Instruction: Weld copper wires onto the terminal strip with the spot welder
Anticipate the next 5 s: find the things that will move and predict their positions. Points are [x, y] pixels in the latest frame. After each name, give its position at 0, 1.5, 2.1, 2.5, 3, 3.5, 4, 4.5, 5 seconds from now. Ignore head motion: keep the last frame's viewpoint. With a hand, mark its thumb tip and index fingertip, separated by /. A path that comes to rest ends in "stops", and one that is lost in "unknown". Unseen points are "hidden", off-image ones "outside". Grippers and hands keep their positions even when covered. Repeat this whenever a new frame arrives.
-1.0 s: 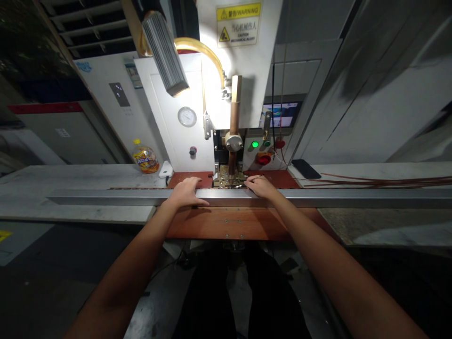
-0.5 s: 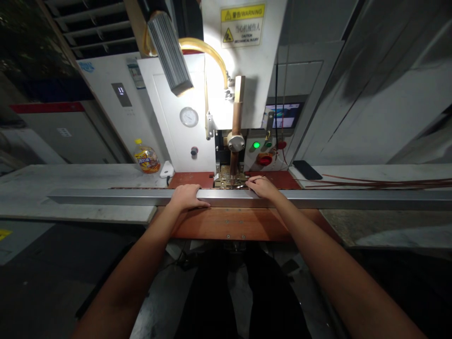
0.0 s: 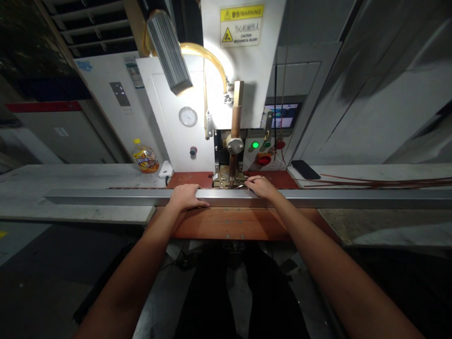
right hand: [245, 181]/[246, 189] [247, 182]/[251, 191] [248, 184]/[251, 193] [249, 185]/[251, 193] [250, 185]/[253, 194] [251, 185]/[255, 194] [253, 185]/[257, 194] stops

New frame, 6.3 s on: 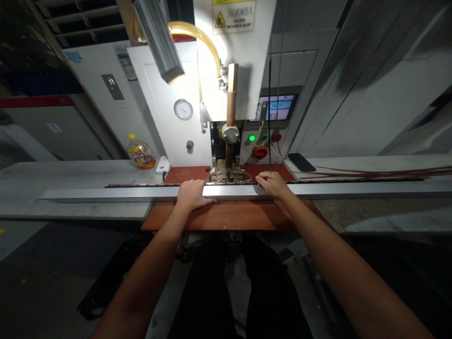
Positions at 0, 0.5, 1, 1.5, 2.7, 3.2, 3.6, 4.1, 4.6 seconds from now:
thin copper wire: [264, 177] [265, 177] [264, 175] [264, 174] [265, 172] [256, 171] stops
left hand: [215, 201]/[204, 188] [217, 201]/[205, 189] [217, 200]/[204, 188] [218, 200]/[204, 188] [218, 199]/[206, 186] [218, 198]/[205, 187] [218, 199]/[205, 187] [213, 199]/[208, 175] [206, 200]/[198, 178]
right hand: [256, 177]/[259, 186] [256, 177]/[260, 186] [255, 175]/[259, 184] [254, 175]/[259, 184] [254, 172]/[259, 181] [244, 173]/[250, 182] [242, 174]/[248, 182] stops

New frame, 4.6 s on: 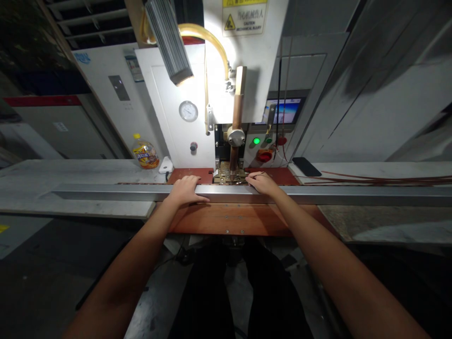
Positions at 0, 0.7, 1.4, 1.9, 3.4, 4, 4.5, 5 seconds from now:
left hand: [209, 202]/[201, 180] [210, 201]/[198, 188] stops

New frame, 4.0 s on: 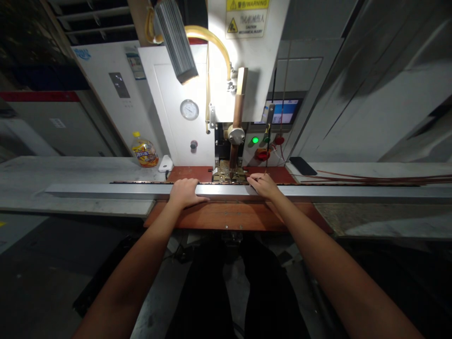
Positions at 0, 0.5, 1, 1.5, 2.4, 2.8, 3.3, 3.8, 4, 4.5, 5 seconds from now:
long aluminum bar with copper terminal strip: [238, 191] [239, 192] [240, 192] [242, 192] [244, 192] stops
thin copper wire: [258, 178] [259, 178] [261, 179] [263, 178] [265, 178] [266, 179] stops
left hand: [210, 199]/[197, 187] [210, 199]/[197, 188] [212, 199]/[199, 187] [215, 200]/[201, 188] [217, 198]/[203, 188] [218, 200]/[205, 188] stops
right hand: [248, 178]/[250, 187] [249, 178]/[253, 187] [251, 178]/[254, 187] [253, 178]/[256, 187] [255, 178]/[259, 187] [256, 178]/[261, 187] stops

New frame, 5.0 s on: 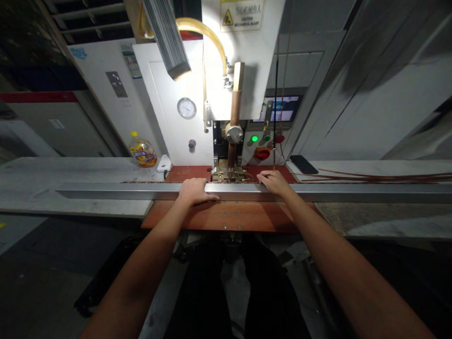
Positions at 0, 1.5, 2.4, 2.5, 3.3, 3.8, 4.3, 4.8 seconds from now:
thin copper wire: [268, 175] [261, 172] [255, 172] stops
left hand: [219, 199]/[205, 188] [219, 198]/[205, 187] [217, 199]/[211, 178] [215, 197]/[210, 174] [207, 203]/[200, 182] [205, 200]/[198, 186] stops
right hand: [258, 175]/[262, 184] [249, 174]/[253, 182] [244, 175]/[245, 182] stops

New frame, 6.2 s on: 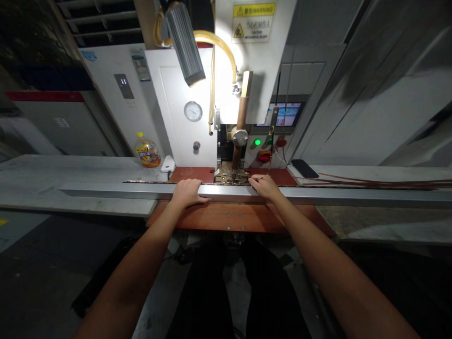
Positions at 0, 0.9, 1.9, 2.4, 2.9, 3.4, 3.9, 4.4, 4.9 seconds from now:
thin copper wire: [261, 178] [261, 179] [263, 180] [263, 180] [265, 180] [267, 181] stops
right hand: [250, 179]/[250, 187] [251, 179]/[252, 188] [253, 179]/[256, 189] [254, 180]/[256, 188] [255, 179]/[257, 189] [257, 179]/[261, 189] [259, 179]/[262, 188] stops

